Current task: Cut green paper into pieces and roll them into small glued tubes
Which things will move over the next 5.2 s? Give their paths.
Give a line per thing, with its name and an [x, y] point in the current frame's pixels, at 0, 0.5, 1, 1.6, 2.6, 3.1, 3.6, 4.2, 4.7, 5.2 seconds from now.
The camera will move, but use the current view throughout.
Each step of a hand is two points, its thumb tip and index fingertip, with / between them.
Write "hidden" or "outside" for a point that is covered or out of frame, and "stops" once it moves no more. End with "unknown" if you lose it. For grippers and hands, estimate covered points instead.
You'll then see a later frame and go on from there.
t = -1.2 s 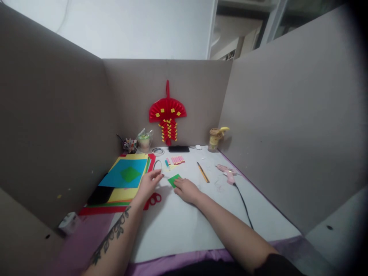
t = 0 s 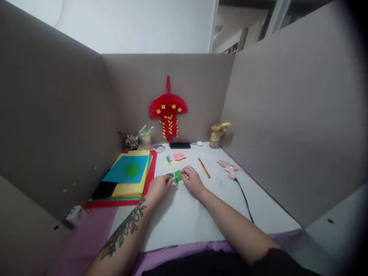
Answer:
thin white tape roll: [170, 179] [163, 179] [163, 179] [132, 174] stops
left hand: [172, 181]/[171, 185] [167, 178]/[169, 182] [166, 176]/[167, 179] [168, 177]/[171, 172] [176, 184]/[178, 180] [174, 185]/[177, 185] [173, 186]/[176, 185] stops
right hand: [182, 175]/[181, 176] [184, 175]/[183, 177] [184, 175]/[183, 177] [185, 179]/[185, 181] [188, 169]/[189, 168] [179, 183]/[179, 178] [178, 185]/[178, 183] [179, 185]/[179, 183] [179, 185]/[179, 184] [178, 180]/[178, 180]

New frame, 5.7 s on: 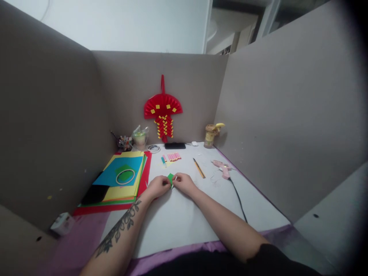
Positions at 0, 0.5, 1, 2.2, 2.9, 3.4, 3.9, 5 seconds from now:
small green paper rectangle: [170, 179] [170, 179] [170, 179] [172, 179] [171, 179] [171, 180] [172, 180] [170, 169]
left hand: [167, 185]/[170, 186] [169, 187]/[170, 187] [168, 188]/[170, 187] [168, 188]/[173, 185] [169, 188]/[173, 185] [168, 188]/[173, 185] [167, 188]/[170, 183] [169, 178]/[166, 173]
right hand: [174, 183]/[172, 182] [174, 182]/[171, 184] [177, 181]/[173, 178] [178, 177]/[176, 175] [181, 177]/[176, 176] [180, 178]/[177, 177] [180, 177]/[179, 175] [171, 176]/[172, 176]

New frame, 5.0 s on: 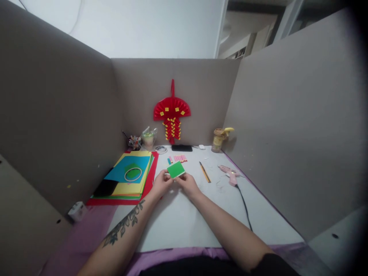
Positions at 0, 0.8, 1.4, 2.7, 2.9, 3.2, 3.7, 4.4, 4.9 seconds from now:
small green paper rectangle: [176, 170] [169, 179] [155, 168] [161, 170] [161, 169] [162, 169] stops
red-handled scissors: hidden [155, 197] [167, 191] [171, 185] stops
left hand: [174, 179]/[171, 174] [170, 180]/[169, 173] [157, 168]/[155, 167] [164, 172]/[163, 166] [164, 172]/[162, 166] [165, 172]/[163, 166] [165, 173]/[164, 167] stops
right hand: [176, 177]/[177, 178] [178, 178]/[179, 181] [169, 193]/[169, 190] [169, 189]/[169, 191] stops

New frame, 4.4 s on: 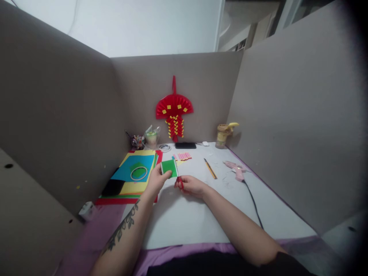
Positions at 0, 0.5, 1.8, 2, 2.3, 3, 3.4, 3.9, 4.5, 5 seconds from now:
small green paper rectangle: [169, 169] [170, 169] [163, 164] [156, 162] [159, 163] [168, 172] [166, 169] [165, 168] [169, 168] [174, 177]
red-handled scissors: [179, 181] [180, 181] [180, 176] [170, 184] [165, 190] stops
left hand: [172, 171]/[170, 165] [173, 172]/[171, 166] [167, 168]/[165, 163] [160, 164]/[157, 162] [162, 165]/[159, 162] [171, 174]/[168, 171] [169, 171]/[166, 169] [169, 170]/[167, 167] [172, 173]/[170, 168] [176, 174]/[171, 166]
right hand: [176, 185]/[176, 186] [177, 185]/[176, 186] [178, 181]/[179, 183] [173, 185]/[174, 190] [181, 177]/[179, 176] [184, 178]/[181, 177] [188, 174]/[185, 175] [179, 182]/[179, 184] [209, 163]/[207, 162] [181, 180]/[185, 182]

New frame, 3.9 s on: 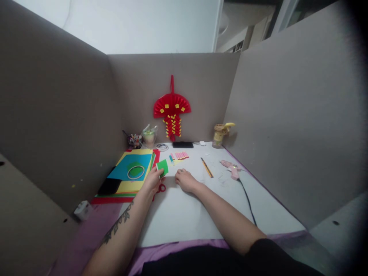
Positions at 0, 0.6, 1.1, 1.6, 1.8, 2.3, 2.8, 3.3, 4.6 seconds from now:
small green paper rectangle: [162, 167] [166, 167] [171, 176] [176, 184] [175, 183] [173, 176] [177, 167] [175, 165] [155, 159]
red-handled scissors: [160, 189] [160, 189] [160, 189] [160, 189] [160, 189] [160, 189] [160, 189] [160, 189] [172, 163]
left hand: [166, 169]/[164, 166] [169, 172]/[167, 167] [173, 173]/[169, 165] [175, 176]/[175, 175] [174, 174]/[171, 170] [168, 169]/[165, 166] [173, 174]/[169, 178] [172, 173]/[170, 176] [159, 164]/[156, 168]
right hand: [176, 181]/[176, 183] [205, 162]/[204, 162] [178, 179]/[182, 181] [178, 177]/[177, 179] [178, 176]/[178, 179] [181, 171]/[182, 171] [182, 170]/[185, 172] [183, 172]/[184, 174] [183, 168]/[183, 170]

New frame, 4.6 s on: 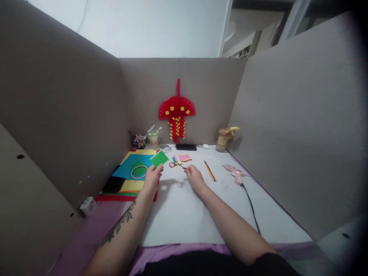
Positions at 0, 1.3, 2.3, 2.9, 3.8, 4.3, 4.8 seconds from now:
small green paper rectangle: [159, 159] [167, 163] [167, 163] [181, 175] [179, 173] [181, 175] [183, 183]
red-handled scissors: [177, 164] [178, 180] [178, 180] [181, 166] [172, 173] [180, 179] [182, 185]
left hand: [163, 165]/[160, 168] [167, 169]/[167, 170] [168, 168]/[167, 168] [181, 180]/[183, 176] [177, 177]/[178, 177] [178, 178]/[181, 178] [181, 183]/[183, 183]
right hand: [186, 170]/[186, 172] [176, 186]/[175, 188] [177, 187]/[177, 189] [180, 180]/[183, 180] [183, 178]/[179, 173] [187, 171]/[184, 170] [186, 174]/[184, 171]

